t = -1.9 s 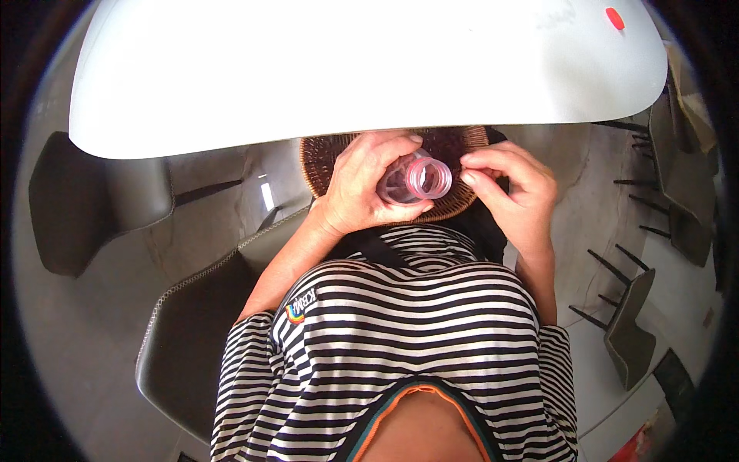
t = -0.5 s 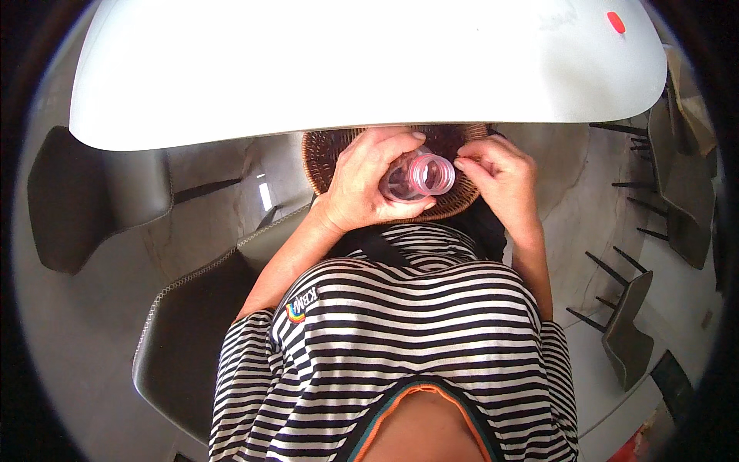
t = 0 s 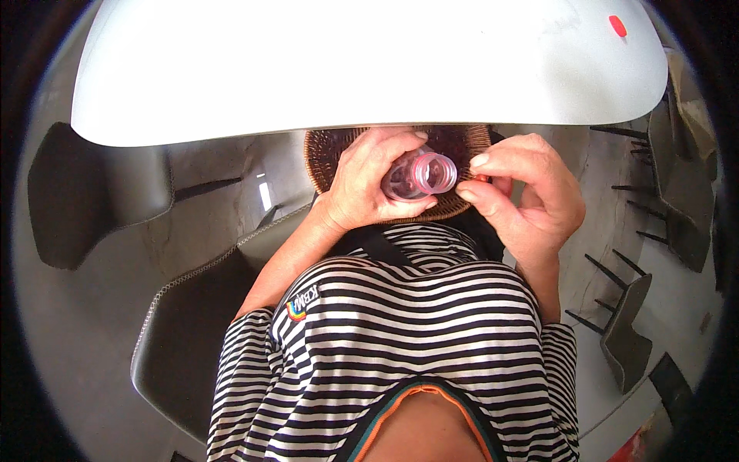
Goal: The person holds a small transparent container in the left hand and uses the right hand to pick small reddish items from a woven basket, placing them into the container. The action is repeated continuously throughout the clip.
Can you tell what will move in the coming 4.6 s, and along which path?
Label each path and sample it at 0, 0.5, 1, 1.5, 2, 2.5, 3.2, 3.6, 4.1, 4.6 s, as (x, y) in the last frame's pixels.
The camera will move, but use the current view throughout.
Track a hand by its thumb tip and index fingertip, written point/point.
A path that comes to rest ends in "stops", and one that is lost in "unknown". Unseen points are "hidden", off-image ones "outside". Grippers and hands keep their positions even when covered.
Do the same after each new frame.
right hand: (461, 180)/(479, 159) (460, 164)/(464, 154) (463, 165)/(469, 157) (468, 141)/(472, 126) (439, 161)/(435, 147) (473, 167)/(485, 155) (455, 138)/(452, 126) (452, 170)/(452, 167) (457, 174)/(463, 156) (441, 181)/(440, 160)

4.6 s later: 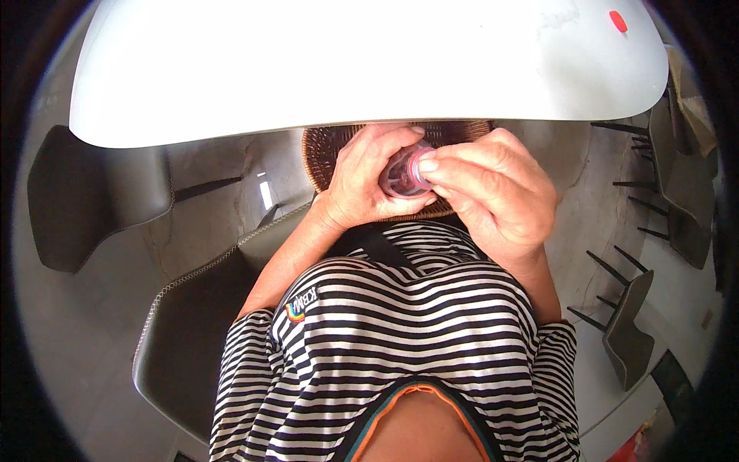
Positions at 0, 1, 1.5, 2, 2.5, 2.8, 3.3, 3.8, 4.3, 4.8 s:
left hand: (431, 193)/(422, 135) (426, 195)/(414, 132) (422, 195)/(410, 135) stops
right hand: (435, 180)/(433, 159) (441, 170)/(439, 164) (446, 172)/(450, 149) (467, 145)/(475, 134) (449, 166)/(447, 164) (463, 168)/(476, 152) (426, 176)/(432, 158) (446, 131)/(440, 114) (450, 165)/(448, 159) (425, 168)/(431, 155)

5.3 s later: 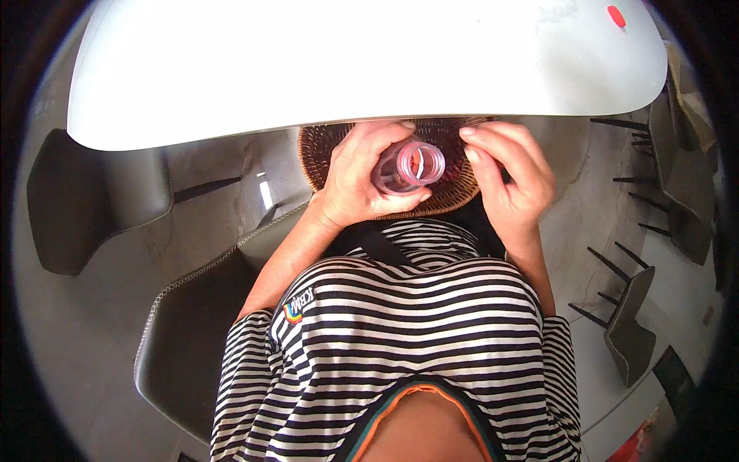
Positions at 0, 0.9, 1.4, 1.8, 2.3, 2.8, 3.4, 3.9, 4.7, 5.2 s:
clear pink plastic bottle: (410, 166) (408, 165) (409, 164) (400, 164) (400, 164) (404, 165) (399, 164) stops
left hand: (425, 191)/(410, 129) (425, 190)/(410, 129) (424, 188)/(412, 128) (419, 191)/(399, 126) (419, 191)/(400, 128) (422, 192)/(406, 129) (419, 189)/(399, 127) (414, 190)/(394, 130) (416, 190)/(401, 131) (413, 190)/(395, 129)
right hand: (465, 144)/(469, 130) (460, 156)/(458, 142) (444, 166)/(463, 149) (451, 135)/(450, 123) (439, 150)/(435, 138) (449, 153)/(446, 144) (457, 140)/(450, 132) (447, 160)/(447, 158) (434, 167)/(434, 147) (412, 174)/(410, 163)

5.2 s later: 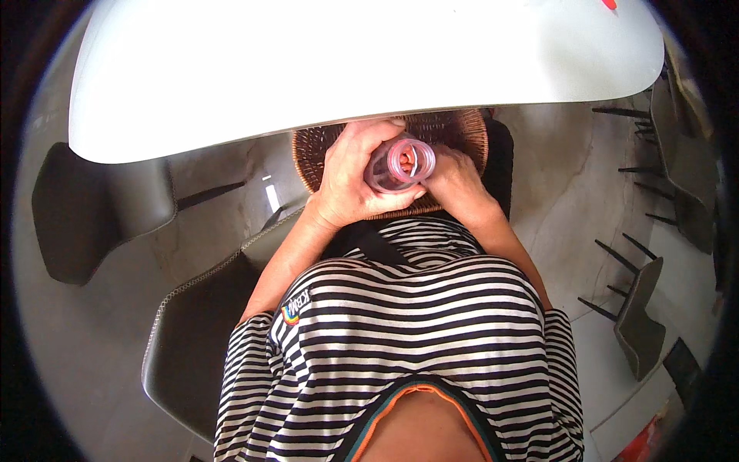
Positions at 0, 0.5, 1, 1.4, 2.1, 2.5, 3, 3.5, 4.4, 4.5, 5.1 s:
right hand: (419, 172)/(416, 160) (458, 163)/(462, 145) (429, 166)/(438, 146) (427, 169)/(427, 145) (435, 172)/(436, 165) (445, 166)/(444, 155) (442, 164)/(454, 138) (416, 166)/(420, 142) (425, 173)/(427, 167) (422, 173)/(427, 168) (431, 170)/(439, 156)

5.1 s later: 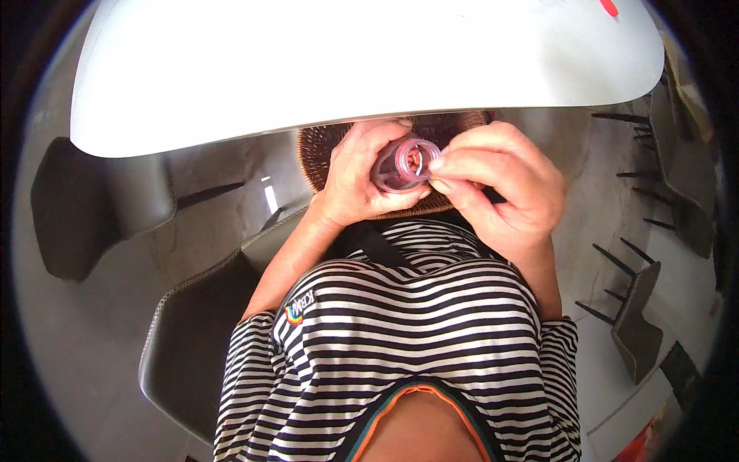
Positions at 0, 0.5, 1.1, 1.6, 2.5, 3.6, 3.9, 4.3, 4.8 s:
right hand: (439, 170)/(448, 156) (433, 176)/(435, 162) (434, 170)/(436, 163) (444, 160)/(453, 137) (424, 172)/(426, 165) (430, 160)/(435, 143) (420, 173)/(424, 146) (440, 162)/(436, 158) (435, 152)/(439, 137)

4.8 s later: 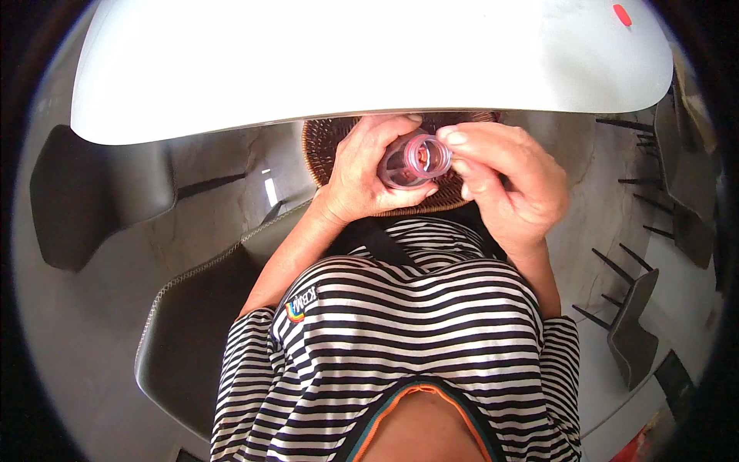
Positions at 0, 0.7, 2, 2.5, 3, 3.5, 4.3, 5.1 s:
clear pink plastic bottle: (416, 159) (414, 155) (410, 158) (405, 156) (360, 145) (400, 170) (367, 156) (406, 168)
left hand: (432, 186)/(416, 123) (432, 186)/(413, 119) (432, 185)/(418, 122) (427, 185)/(406, 122) (397, 162)/(349, 116) (420, 193)/(403, 135) (408, 175)/(368, 123) (427, 192)/(408, 135)
right hand: (453, 151)/(459, 136) (439, 166)/(444, 145) (444, 158)/(448, 141) (464, 133)/(471, 116) (402, 177)/(398, 158) (455, 152)/(462, 145) (395, 186)/(394, 172) (435, 148)/(425, 133)

